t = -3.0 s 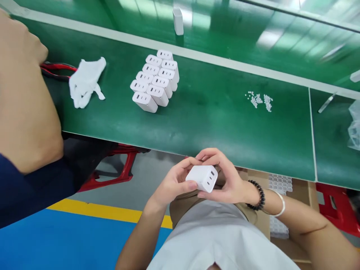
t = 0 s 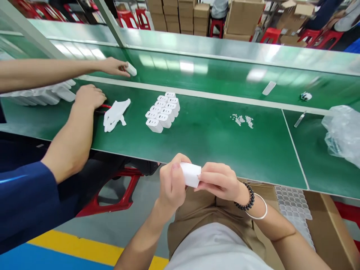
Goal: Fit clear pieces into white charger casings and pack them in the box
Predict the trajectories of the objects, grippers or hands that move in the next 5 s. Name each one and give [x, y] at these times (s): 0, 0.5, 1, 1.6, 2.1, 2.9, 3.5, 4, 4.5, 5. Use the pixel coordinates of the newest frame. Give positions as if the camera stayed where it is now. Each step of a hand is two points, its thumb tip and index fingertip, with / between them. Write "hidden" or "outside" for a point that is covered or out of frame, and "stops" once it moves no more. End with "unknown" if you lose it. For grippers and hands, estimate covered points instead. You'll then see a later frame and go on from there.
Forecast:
white charger casing: [190, 175] [199, 113] [203, 85] [168, 73] [121, 57] stops
white charger casing: [154, 125] [154, 125] [154, 125] [154, 125] [154, 126] [209, 102] [212, 105] [216, 105] [211, 105] [201, 99]

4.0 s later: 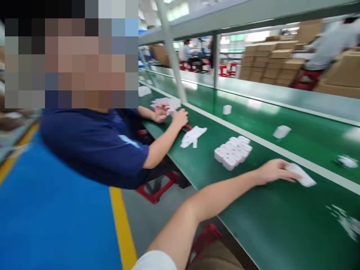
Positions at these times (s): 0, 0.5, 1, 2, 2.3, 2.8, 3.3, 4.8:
white charger casing: [301, 175] [292, 169] [278, 155] [277, 149] [276, 150] [274, 152] [277, 154] [280, 160]
small clear plastic piece: hidden hidden hidden hidden [290, 160] [281, 150] hidden hidden
left hand: [298, 177]/[295, 172] [300, 176]/[291, 167] [282, 156]/[277, 153] [278, 152]/[272, 144] [281, 157]/[272, 147] [286, 159]/[278, 153] [289, 163]/[278, 158] [291, 170]/[287, 164]

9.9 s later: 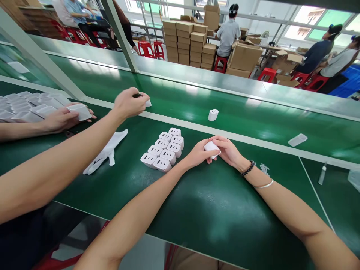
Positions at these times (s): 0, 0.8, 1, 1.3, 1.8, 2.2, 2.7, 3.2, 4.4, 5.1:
white charger casing: [212, 148] [212, 147] [212, 147] [211, 144] [242, 219] hidden [251, 220] [219, 174] stops
small clear plastic piece: hidden hidden hidden hidden [272, 211] hidden [279, 223] [229, 172] [227, 174] [227, 174]
left hand: [219, 151]/[221, 145] [220, 148]/[211, 144] [219, 149]/[211, 144] [219, 147]/[212, 144] [274, 226]/[249, 190] outside/[302, 242] [276, 227]/[258, 207] [231, 175]/[225, 172] [228, 179]/[222, 174] [227, 179]/[222, 174]
right hand: [212, 140]/[209, 142] [213, 139]/[211, 138] [213, 140]/[210, 140] [213, 138]/[212, 138] [286, 225]/[268, 202] unknown

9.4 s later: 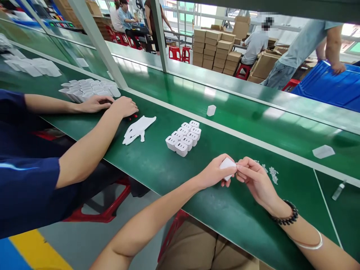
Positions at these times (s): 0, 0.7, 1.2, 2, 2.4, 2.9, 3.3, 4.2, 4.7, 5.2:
white charger casing: [228, 167] [227, 163] [225, 165] [227, 167] [227, 170] [226, 170] [226, 169] [195, 251] [204, 231] [200, 231]
left hand: [239, 169]/[234, 166] [236, 169]/[231, 166] [236, 171]/[230, 166] [235, 174]/[232, 167] [234, 178]/[233, 170] [234, 178]/[232, 170] [235, 176]/[231, 170] [191, 230]/[194, 237] [200, 220]/[198, 229] unknown
right hand: [238, 166]/[242, 171] [237, 166]/[241, 171] [235, 168]/[239, 171] [240, 171]/[237, 173] [240, 176]/[240, 179] [239, 176]/[239, 178] [238, 175]/[239, 177] [179, 263]/[192, 239] [194, 232]/[201, 226] [189, 227]/[198, 224]

